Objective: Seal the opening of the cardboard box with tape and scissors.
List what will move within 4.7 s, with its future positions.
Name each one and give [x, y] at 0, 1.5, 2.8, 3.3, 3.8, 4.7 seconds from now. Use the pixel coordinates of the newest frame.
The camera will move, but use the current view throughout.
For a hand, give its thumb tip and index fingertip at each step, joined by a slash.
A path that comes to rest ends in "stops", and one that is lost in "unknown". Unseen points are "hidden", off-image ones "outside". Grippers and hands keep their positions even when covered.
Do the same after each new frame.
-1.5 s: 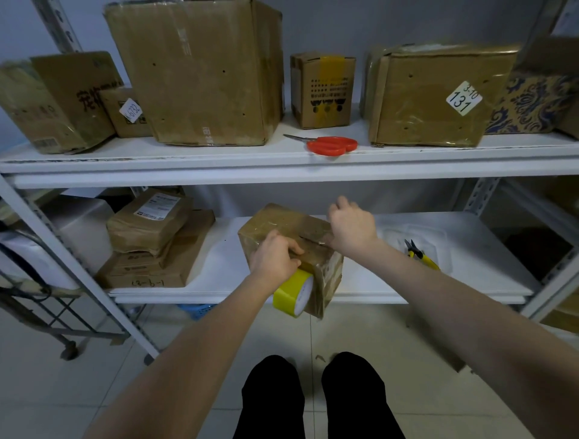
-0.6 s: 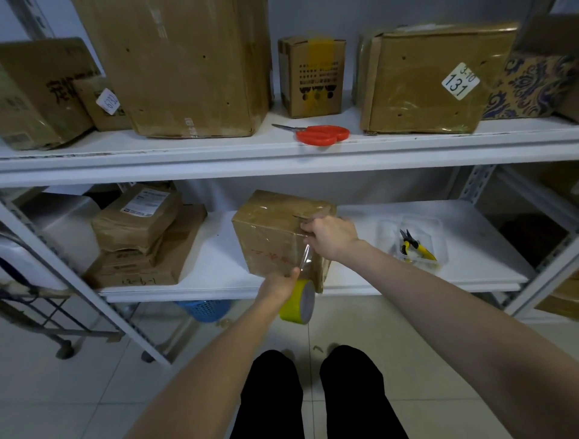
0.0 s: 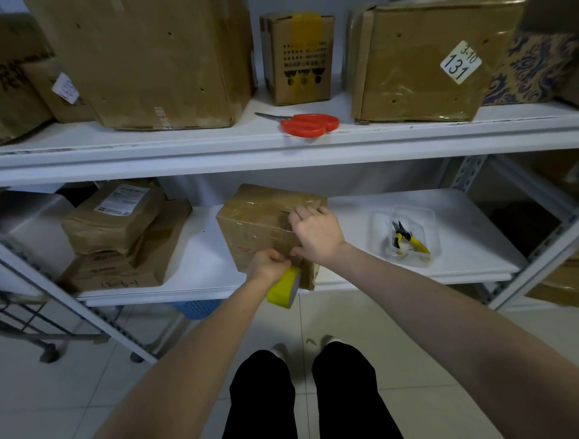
yellow tape roll: [284, 287] [289, 290] [283, 293] [233, 274] [238, 271] [248, 266]
red-handled scissors: [302, 123] [287, 126] [328, 271] [321, 275] [327, 263] [320, 198]
left hand: [290, 261]/[286, 265] [272, 256]/[267, 250] [288, 268]/[286, 269] [273, 259]/[271, 255] [260, 260]/[263, 258] [257, 252]/[259, 252]
right hand: [294, 254]/[298, 224] [298, 144]/[312, 131] [316, 274]/[344, 282] [321, 276]/[345, 281] [320, 270]/[336, 263] [296, 240]/[287, 231]

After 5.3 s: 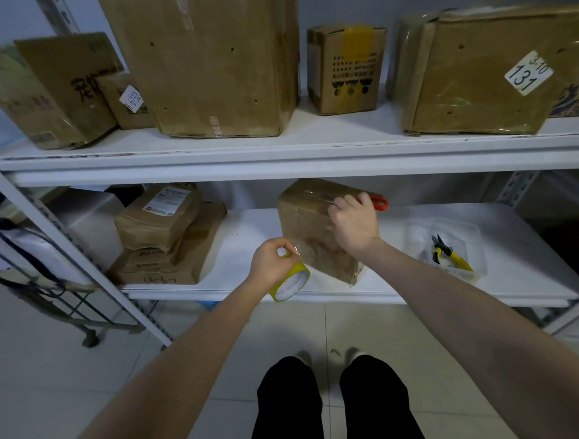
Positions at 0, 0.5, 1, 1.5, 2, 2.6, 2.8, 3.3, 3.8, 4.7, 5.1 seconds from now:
yellow tape roll: [289, 280] [286, 273] [242, 255] [220, 253] [229, 251] [220, 257] stops
red-handled scissors: [371, 201] [371, 201] [371, 201] [371, 201] [371, 201] [371, 201] [349, 210] [349, 208] [273, 259] [264, 257] [264, 257]
left hand: [295, 255]/[297, 256] [287, 251]/[290, 250] [253, 247]/[229, 236] [225, 253]/[219, 241] [233, 252]/[228, 241] [288, 245]/[292, 233] [307, 241]/[314, 234] [322, 241]/[330, 240] [257, 271]/[262, 271] [299, 243]/[305, 238] [329, 219]/[321, 222]
right hand: [340, 231]/[342, 222] [292, 251]/[296, 256] [251, 237]/[255, 241] [241, 254]/[246, 253] [261, 253]/[260, 237] [324, 208]/[319, 196] [345, 210]/[370, 199] [349, 209]/[371, 210] [272, 258]/[286, 262] [323, 219]/[350, 184] [349, 215]/[369, 201]

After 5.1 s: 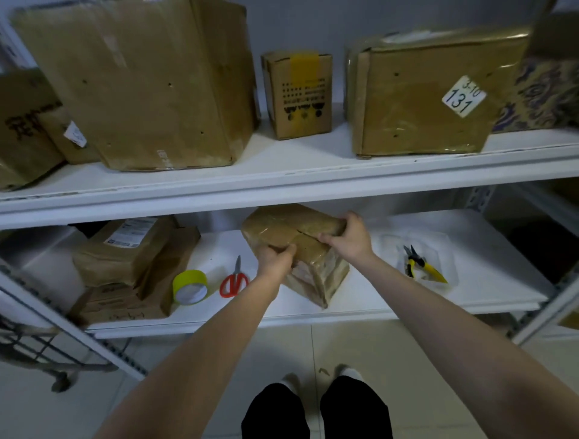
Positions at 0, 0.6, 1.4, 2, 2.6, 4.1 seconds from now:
brown cardboard box with shipping label: [300, 250] [290, 271] [320, 284] [316, 320] [310, 263] [305, 265]
left hand: [296, 243]/[288, 245] [295, 261]/[261, 268] [277, 265]/[245, 246] [303, 313]/[302, 257] [280, 259]/[275, 270] [268, 267]/[268, 259]
right hand: [317, 236]/[337, 219] [310, 269]/[302, 265] [355, 285]/[350, 259] [327, 299]/[305, 248] [347, 268]/[350, 261] [355, 266]/[349, 266]

